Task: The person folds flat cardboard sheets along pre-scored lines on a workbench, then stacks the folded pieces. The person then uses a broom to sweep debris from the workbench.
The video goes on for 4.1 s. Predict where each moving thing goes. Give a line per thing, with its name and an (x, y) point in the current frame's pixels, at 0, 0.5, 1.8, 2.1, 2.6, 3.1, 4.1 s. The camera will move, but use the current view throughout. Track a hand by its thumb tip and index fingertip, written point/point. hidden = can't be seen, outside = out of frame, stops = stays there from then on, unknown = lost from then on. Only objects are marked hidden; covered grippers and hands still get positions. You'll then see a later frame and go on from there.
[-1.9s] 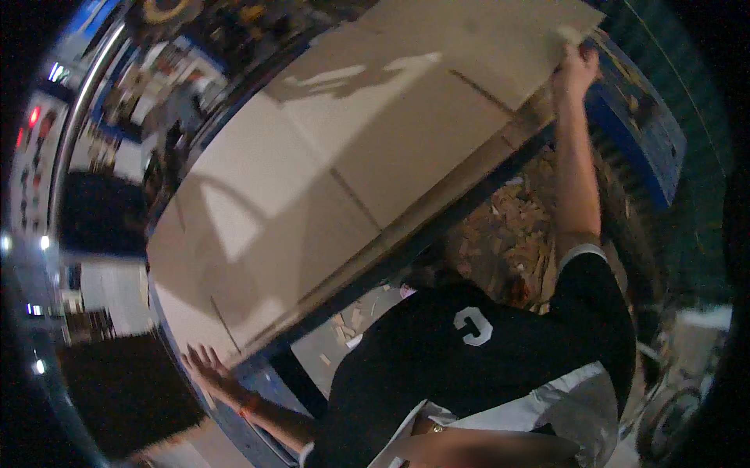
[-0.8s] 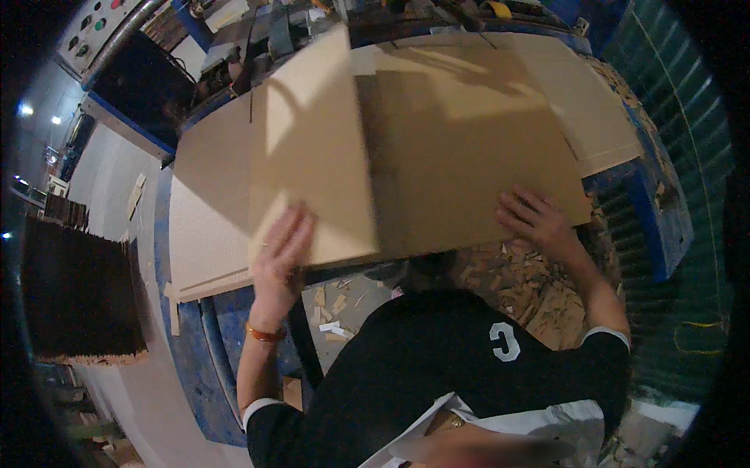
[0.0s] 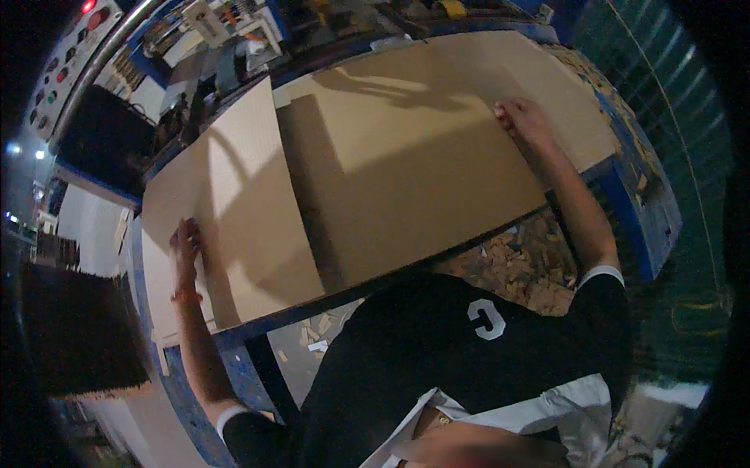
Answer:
slotted brown cardboard sheet: (363, 181) (352, 174) (318, 76) (318, 31) hidden hidden hidden
slotted brown cardboard sheet: (551, 99) (551, 99) (551, 99) (383, 137) (384, 139) (369, 176) (351, 156)
left hand: (184, 220)/(191, 222) (203, 204)/(201, 202) (236, 165)/(215, 140) (162, 290)/(139, 298) (146, 326)/(141, 320) (241, 313)/(233, 296) (320, 318)/(315, 282)
right hand: (504, 104)/(502, 109) (484, 91)/(486, 89) (417, 106)/(414, 82) (542, 136)/(566, 125) (581, 126)/(586, 126) (510, 231)/(501, 219) (468, 94)/(466, 86)

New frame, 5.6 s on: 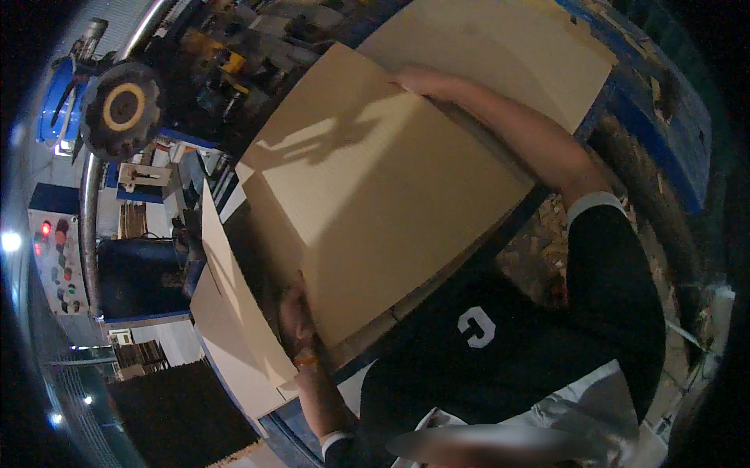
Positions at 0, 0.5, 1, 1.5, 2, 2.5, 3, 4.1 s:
slotted brown cardboard sheet: (352, 205) (337, 226) (312, 248) (272, 182) (241, 117) hidden hidden hidden
slotted brown cardboard sheet: (516, 53) (516, 53) (516, 53) (516, 53) (356, 208) (341, 215) (342, 255) (269, 172)
left hand: (296, 281)/(307, 271) (340, 368)/(312, 365) (309, 343)/(300, 321) (265, 273)/(247, 256) (239, 370)/(224, 377) (248, 387)/(244, 390) (257, 394)/(250, 386) (252, 270)/(228, 256)
right hand: (383, 88)/(385, 92) (406, 71)/(404, 55) (507, 212)/(468, 162) (411, 127)/(388, 100) (541, 95)/(565, 73) (569, 50)/(576, 36) (538, 192)/(529, 159) (344, 183)/(314, 156)

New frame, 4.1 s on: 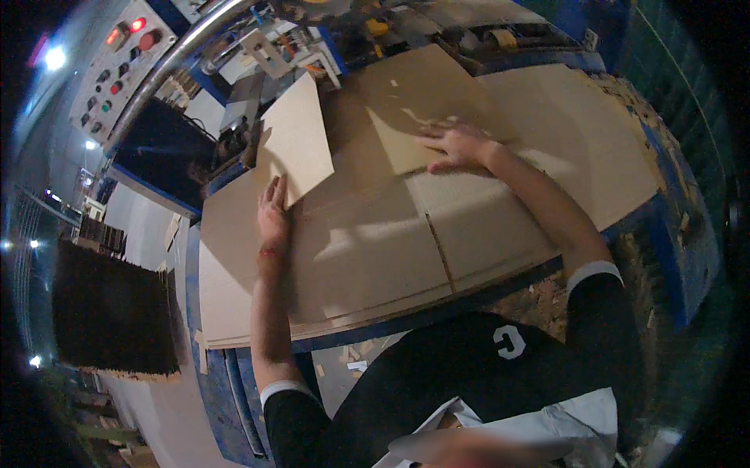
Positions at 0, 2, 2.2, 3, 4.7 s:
slotted brown cardboard sheet: (410, 228) (420, 218) (417, 213) (379, 172) hidden
slotted brown cardboard sheet: hidden (236, 270) (236, 270) (236, 270) (429, 214)
left hand: (292, 204)/(282, 177) (282, 325)/(272, 304) (334, 316)/(346, 291) (283, 261)/(277, 230) (231, 315)/(222, 304)
right hand: (432, 172)/(418, 138) (544, 276)/(537, 266) (525, 282)/(511, 277) (468, 236)/(453, 213) (600, 230)/(604, 211)

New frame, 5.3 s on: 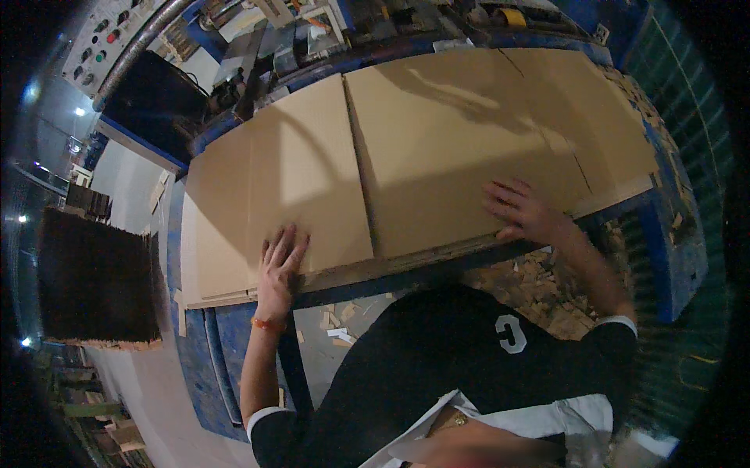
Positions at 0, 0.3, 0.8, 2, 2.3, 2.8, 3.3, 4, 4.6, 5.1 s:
slotted brown cardboard sheet: (393, 164) (371, 111) (355, 54) hidden hidden hidden hidden hidden hidden hidden
slotted brown cardboard sheet: (592, 129) (592, 129) (592, 129) (499, 69) (426, 218) (401, 160) (421, 173) (410, 180) (380, 118) (379, 86)
left hand: (304, 265)/(306, 234) (283, 201)/(284, 168) (367, 215)/(355, 171) (181, 306)/(203, 246) (155, 300)/(168, 249) (164, 244)/(185, 221) (187, 254)/(176, 245) (320, 285)/(336, 260) (275, 200)/(273, 171) (289, 163)/(288, 134)
right hand: (501, 231)/(488, 204) (468, 165)/(457, 124) (432, 79)/(432, 65) (673, 307)/(708, 238) (504, 394)/(547, 360) (623, 245)/(622, 238) (647, 191)/(667, 174) (511, 270)/(496, 250) (441, 200)/(436, 163) (431, 139)/(428, 112)

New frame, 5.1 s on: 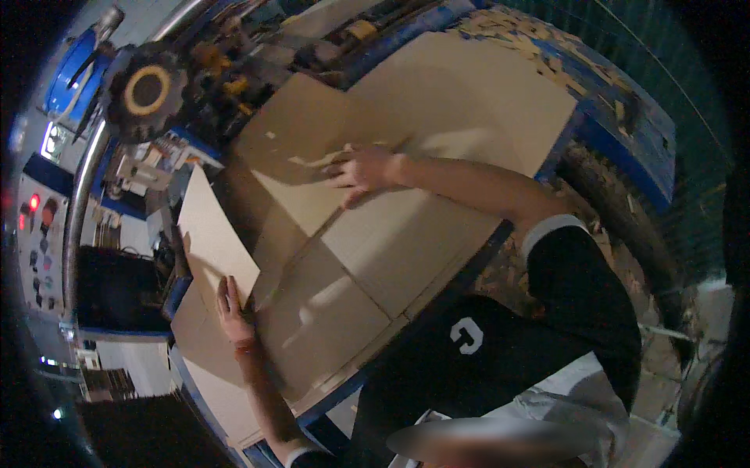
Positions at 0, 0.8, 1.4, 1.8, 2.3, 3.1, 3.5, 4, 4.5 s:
slotted brown cardboard sheet: (275, 187) (243, 175) hidden hidden hidden hidden hidden hidden hidden
slotted brown cardboard sheet: (363, 252) (350, 249) (316, 275) (337, 286) (335, 263) (256, 171) (239, 113) hidden hidden
slotted brown cardboard sheet: hidden hidden (369, 322) (369, 322) (369, 322) (369, 322) (341, 228) (338, 231) (366, 246)
left hand: (246, 296)/(229, 276) (241, 410)/(230, 401) (190, 447)/(184, 436) (227, 432)/(223, 425) (328, 373)/(323, 352) (226, 276)/(204, 260) (236, 416)/(238, 424) (221, 436)/(217, 430) (303, 402)/(282, 389)
right hand: (346, 207)/(331, 182) (516, 145)/(538, 123) (516, 114)/(536, 98) (563, 121)/(567, 94) (483, 257)/(463, 257) (356, 167)/(342, 143) (519, 136)/(542, 118) (542, 100)/(549, 93) (490, 272)/(473, 269)

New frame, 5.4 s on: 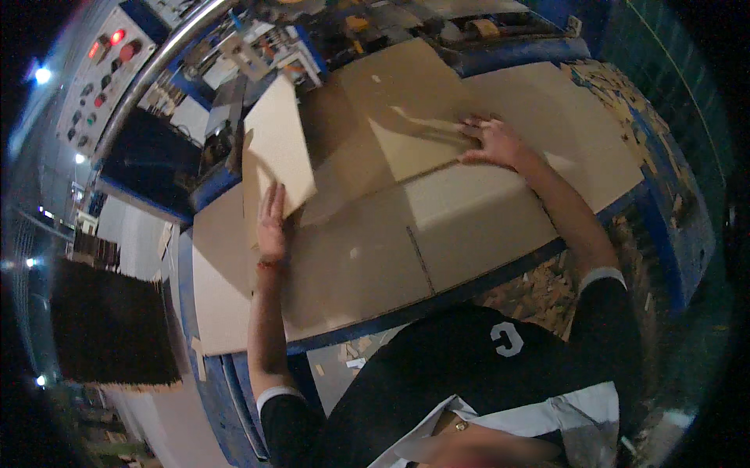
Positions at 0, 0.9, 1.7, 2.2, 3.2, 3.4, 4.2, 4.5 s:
slotted brown cardboard sheet: (404, 228) (397, 193) (402, 221) (391, 222) (351, 130) (341, 101) hidden hidden
left hand: (281, 210)/(281, 184) (210, 317)/(204, 332) (206, 334)/(198, 324) (329, 323)/(336, 301) (283, 200)/(283, 177) (287, 192)/(265, 167) (206, 332)/(199, 334) (203, 324)/(202, 318)
right hand: (466, 161)/(462, 131) (584, 170)/(604, 165) (630, 178)/(638, 157) (484, 288)/(466, 276) (433, 161)/(416, 151) (426, 137)/(422, 115) (612, 134)/(622, 128) (625, 135)/(630, 119)

